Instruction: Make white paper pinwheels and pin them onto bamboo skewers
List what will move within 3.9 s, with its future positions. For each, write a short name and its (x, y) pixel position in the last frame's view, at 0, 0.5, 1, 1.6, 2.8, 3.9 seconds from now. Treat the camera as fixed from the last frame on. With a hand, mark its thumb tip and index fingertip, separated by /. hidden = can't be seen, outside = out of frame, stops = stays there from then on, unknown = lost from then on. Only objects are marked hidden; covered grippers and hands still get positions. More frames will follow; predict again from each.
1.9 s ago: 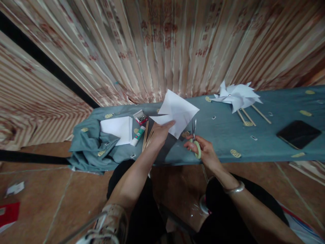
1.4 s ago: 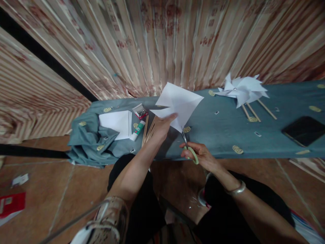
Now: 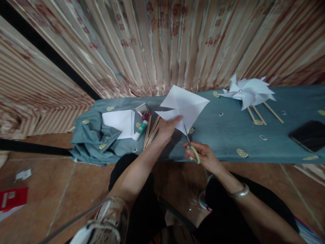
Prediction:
white paper square with diagonal slits: (182, 109) (184, 110) (183, 110) (184, 111) (187, 113) (189, 114)
left hand: (184, 116)/(179, 115) (186, 118)/(179, 114) (185, 118)/(179, 115) (186, 119)/(179, 117) (186, 123)/(182, 122) (187, 124)/(183, 122)

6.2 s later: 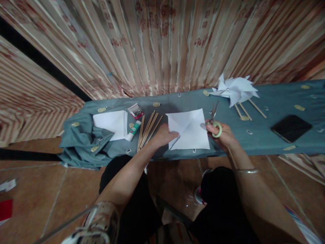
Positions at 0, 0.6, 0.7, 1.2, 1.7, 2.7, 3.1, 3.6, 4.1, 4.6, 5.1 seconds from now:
white paper square with diagonal slits: (188, 129) (190, 117) (185, 118) (168, 104) (171, 106) (170, 107) (174, 109) (175, 110) (176, 111) stops
scissors with light green handles: (214, 122) (213, 121) (209, 122) (190, 140) (187, 142) (186, 140) (186, 140) (186, 139) stops
left hand: (177, 135)/(179, 132) (185, 126)/(184, 125) (183, 124)/(181, 121) (160, 109)/(160, 107) (163, 110)/(164, 108) (162, 111)/(162, 108) (166, 113)/(166, 110) (167, 114)/(166, 110) (169, 114)/(167, 111) stops
right hand: (203, 126)/(203, 125) (200, 122)/(204, 120) (195, 123)/(199, 122) (186, 143)/(181, 143) (184, 146)/(180, 146) (181, 146)/(180, 146) (181, 145)/(180, 145) (180, 144)/(180, 144) (180, 145)/(180, 144) (181, 142)/(181, 144) (182, 140)/(181, 144)

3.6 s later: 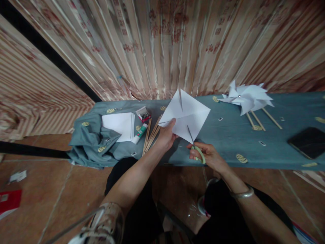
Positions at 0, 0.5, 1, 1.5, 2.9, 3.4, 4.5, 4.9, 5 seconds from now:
white paper square with diagonal slits: (184, 115) (185, 116) (186, 117) (187, 118) (189, 119) (188, 119) (179, 118) (193, 143) (192, 141)
scissors with light green handles: (194, 146) (195, 146) (196, 145) (197, 146) (197, 145) (195, 145) (223, 144) (223, 137) (222, 136)
left hand: (176, 119)/(175, 115) (177, 119)/(176, 116) (178, 120)/(177, 117) (179, 120)/(176, 117) (181, 122)/(179, 118) (178, 122)/(177, 117) (172, 119)/(170, 117) (186, 138)/(185, 135) (185, 133)/(185, 132)
right hand: (188, 152)/(187, 150) (188, 152)/(187, 150) (189, 150)/(189, 151) (191, 147)/(189, 151) (189, 149)/(190, 152) (186, 149)/(189, 151) (215, 149)/(210, 145) (209, 144)/(212, 137) (207, 142)/(211, 136)

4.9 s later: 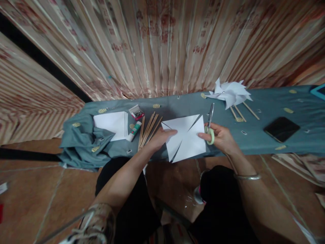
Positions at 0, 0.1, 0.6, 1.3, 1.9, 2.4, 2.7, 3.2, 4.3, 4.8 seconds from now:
white paper square with diagonal slits: (185, 136) (183, 135) (182, 117) (165, 106) (169, 108) (169, 108) (168, 108) (169, 109) (170, 113) (171, 113)
scissors with light green handles: (210, 128) (209, 127) (206, 118) (181, 145) (180, 141) (179, 141) (179, 142) (179, 141) (180, 138) (180, 138)
left hand: (178, 132)/(177, 130) (176, 127)/(177, 127) (185, 129)/(181, 123) (168, 115)/(163, 113) (172, 118)/(167, 115) (171, 117)/(167, 115) (171, 117)/(167, 115) (171, 118)/(167, 115) (172, 121)/(168, 116) (172, 122)/(169, 117)
right hand: (198, 135)/(201, 129) (197, 134)/(200, 129) (191, 120)/(197, 120) (174, 151)/(173, 149) (174, 145)/(173, 148) (173, 146)/(174, 148) (172, 147)/(173, 148) (171, 147)/(174, 146) (172, 144)/(175, 145) (172, 143)/(175, 145)

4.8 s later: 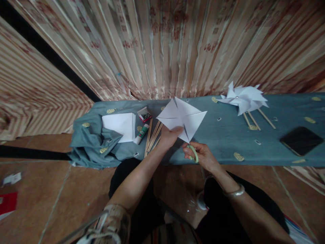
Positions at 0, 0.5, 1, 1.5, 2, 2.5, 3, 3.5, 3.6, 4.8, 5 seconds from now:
white paper square with diagonal slits: (181, 119) (182, 119) (183, 120) (183, 121) (183, 121) (176, 118) (186, 132) (190, 135) stops
scissors with light green handles: (190, 145) (190, 144) (190, 144) (191, 145) (190, 145) (193, 150) (223, 137) (230, 133) (230, 132) (228, 135) (228, 135)
left hand: (182, 128)/(179, 122) (183, 129)/(180, 125) (184, 130)/(180, 125) (183, 131)/(180, 124) (184, 132)/(180, 127) (179, 127)/(174, 121) (188, 140)/(184, 133) (185, 141)/(179, 131) (181, 140)/(174, 127) (181, 152)/(182, 141) (182, 153)/(183, 142)
right hand: (182, 151)/(184, 152) (182, 149)/(184, 152) (181, 149)/(186, 155) (182, 149)/(186, 155) (181, 148)/(187, 157) (187, 156)/(189, 154) (221, 142)/(226, 137) (225, 138)/(231, 134) (226, 137)/(233, 134) (204, 136)/(201, 131) (206, 135)/(203, 132)

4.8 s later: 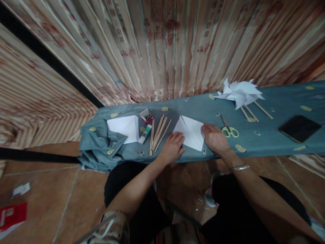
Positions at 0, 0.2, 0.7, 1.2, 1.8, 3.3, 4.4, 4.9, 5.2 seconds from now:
green and white glue tube: (145, 134) (145, 134) (145, 132) (152, 132) (190, 133) (195, 124) stops
left hand: (185, 148)/(185, 138) (185, 149)/(186, 139) (148, 135)/(145, 127) (155, 136)/(154, 131) (186, 142)/(187, 141) (193, 146)/(196, 143) stops
right hand: (206, 131)/(202, 128) (207, 130)/(204, 128) (206, 130)/(205, 123) (192, 132)/(190, 127) (196, 127)/(193, 130) (191, 126)/(194, 125) (188, 129)/(190, 127) (190, 130)/(191, 128) (191, 129)/(193, 127)

